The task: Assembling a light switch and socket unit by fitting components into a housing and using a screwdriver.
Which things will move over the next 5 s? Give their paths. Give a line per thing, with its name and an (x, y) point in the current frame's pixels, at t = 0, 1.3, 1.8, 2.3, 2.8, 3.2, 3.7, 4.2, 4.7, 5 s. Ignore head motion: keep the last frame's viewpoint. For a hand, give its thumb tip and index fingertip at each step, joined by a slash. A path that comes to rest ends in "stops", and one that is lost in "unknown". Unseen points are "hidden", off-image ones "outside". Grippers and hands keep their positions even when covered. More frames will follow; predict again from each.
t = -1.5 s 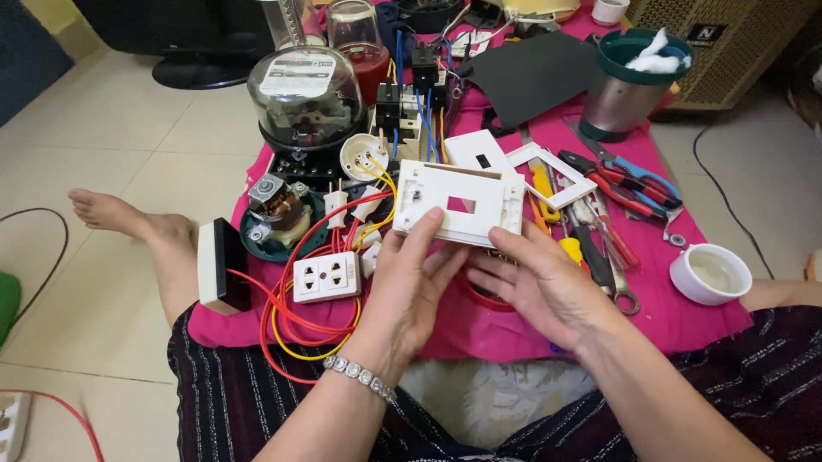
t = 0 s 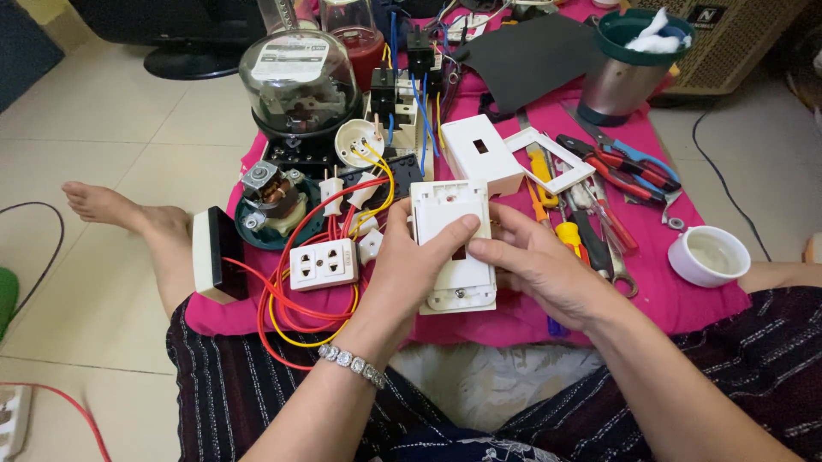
white switch plate with back box: (453, 248) (455, 247) (456, 248) (478, 224) (448, 226) (431, 217) stops
left hand: (483, 220)/(431, 203) (485, 222)/(433, 203) (482, 215)/(436, 204) (431, 178)/(442, 201) (438, 191)/(418, 200) (418, 176)/(399, 190) (419, 174)/(409, 186) (429, 185)/(413, 191) stops
right hand: (467, 247)/(462, 208) (462, 251)/(460, 204) (469, 250)/(467, 209) (488, 211)/(486, 201) (479, 218)/(464, 201) (469, 257)/(447, 230) (474, 258)/(451, 230) (478, 266)/(452, 234) (471, 272)/(448, 231) (469, 277)/(448, 231)

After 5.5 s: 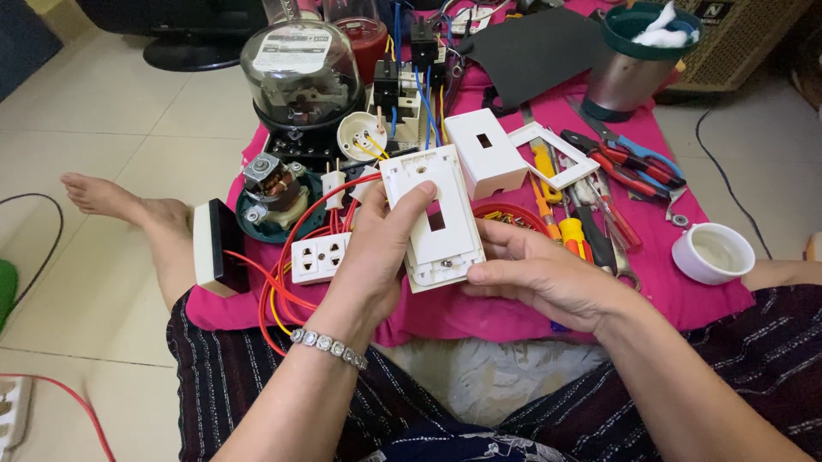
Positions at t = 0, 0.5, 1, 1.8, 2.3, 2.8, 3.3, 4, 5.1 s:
white switch plate with back box: (433, 218) (430, 243) (431, 263) (443, 289) stops
left hand: (429, 180)/(413, 180) (436, 208)/(419, 209) (447, 234)/(426, 235) (453, 260)/(442, 260) stops
right hand: (467, 277)/(450, 226) (497, 242)/(495, 204) (542, 236)/(540, 223) (523, 247)/(512, 242) (524, 249)/(508, 240) (530, 245)/(514, 239) (527, 248)/(513, 243) (522, 250)/(513, 245) (526, 238)/(517, 231)

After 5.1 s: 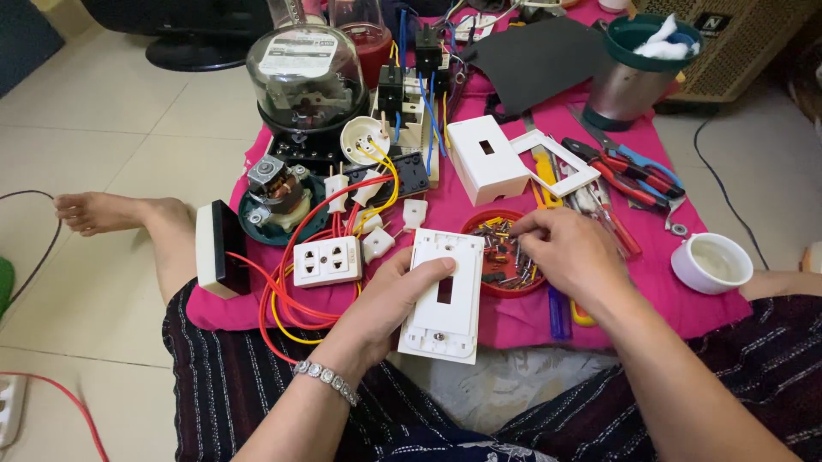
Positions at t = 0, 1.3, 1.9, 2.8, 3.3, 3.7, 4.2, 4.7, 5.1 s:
left hand: (454, 265)/(442, 265) (454, 265)/(442, 264) (455, 268)/(443, 268) (453, 270)/(441, 266) (454, 270)/(443, 267) (453, 270)/(443, 267) (450, 271)/(442, 268) (452, 273)/(442, 270) (446, 279)/(453, 280)
right hand: (525, 244)/(515, 236) (523, 240)/(525, 215) (542, 235)/(522, 226) (538, 234)/(503, 226) (544, 234)/(514, 230) (560, 235)/(531, 242) (577, 238)/(538, 246) (559, 248)/(529, 270) (565, 255)/(523, 275)

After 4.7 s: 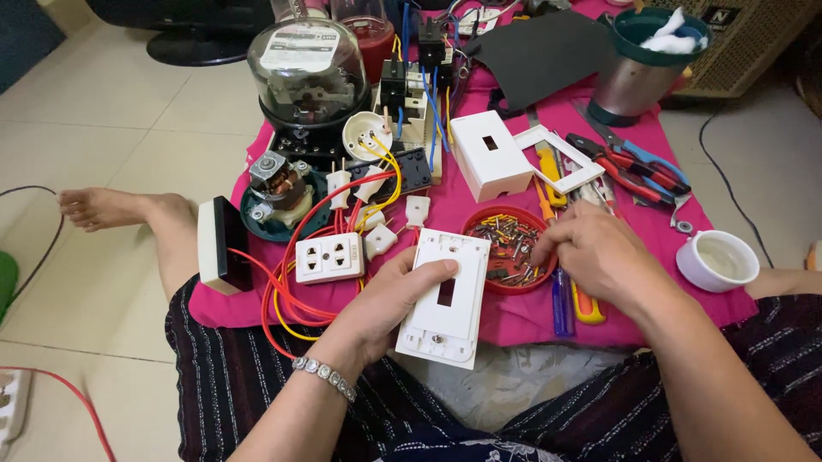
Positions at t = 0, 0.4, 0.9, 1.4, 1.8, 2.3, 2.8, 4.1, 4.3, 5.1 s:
white switch plate with back box: (443, 298) (444, 303) (445, 307) (445, 308) (446, 308) (444, 322) (445, 327) stops
left hand: (457, 269)/(447, 266) (450, 275)/(458, 276) (450, 277)/(456, 282) (451, 279)/(459, 280) (451, 279)/(458, 280) (460, 294)/(456, 291) (460, 301)/(455, 295) (466, 301)/(459, 294) stops
right hand: (565, 244)/(535, 266) (571, 251)/(528, 271) (559, 252)/(541, 256) (564, 264)/(535, 282) (571, 251)/(532, 263) (552, 253)/(515, 264) (537, 253)/(502, 257) (531, 242)/(502, 238) (544, 239)/(514, 234) (500, 241)/(486, 240)

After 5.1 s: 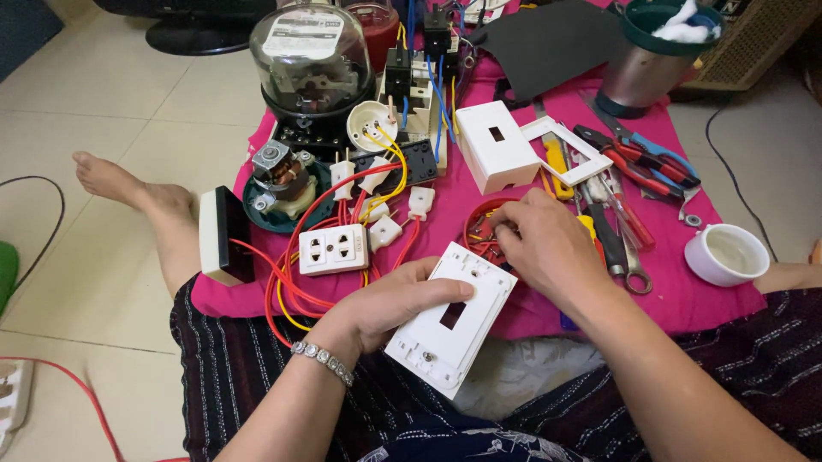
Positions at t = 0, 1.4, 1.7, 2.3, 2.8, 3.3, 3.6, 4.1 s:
white switch plate with back box: (451, 318) (432, 224) (430, 220) (438, 225) (440, 235) (450, 240) stops
left hand: (471, 295)/(464, 288) (435, 188)/(420, 194) (429, 179)/(419, 187) (440, 187)/(427, 190) (453, 202)/(429, 198) (466, 209)/(437, 200) (477, 216)/(439, 199) (476, 217)/(440, 200)
right hand: (504, 232)/(490, 230) (513, 210)/(510, 196) (490, 203)/(471, 202) (466, 198)/(452, 204) (511, 188)/(500, 177) (491, 192)/(490, 179) (494, 193)/(490, 178) (482, 199)/(482, 186)

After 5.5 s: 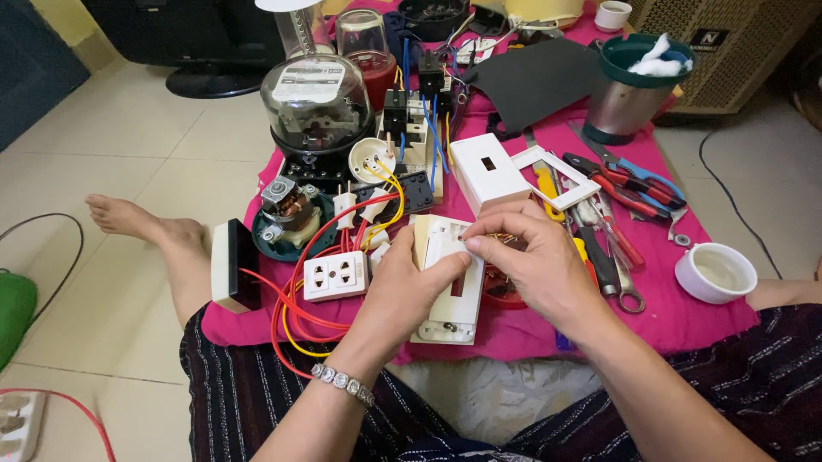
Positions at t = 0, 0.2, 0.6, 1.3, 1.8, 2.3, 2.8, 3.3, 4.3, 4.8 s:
right hand: (470, 247)/(467, 234) (469, 246)/(466, 235) (473, 240)/(469, 230) (470, 244)/(467, 233) (469, 250)/(472, 237) (467, 243)/(476, 215) (472, 236)/(473, 205) (469, 243)/(471, 214) stops

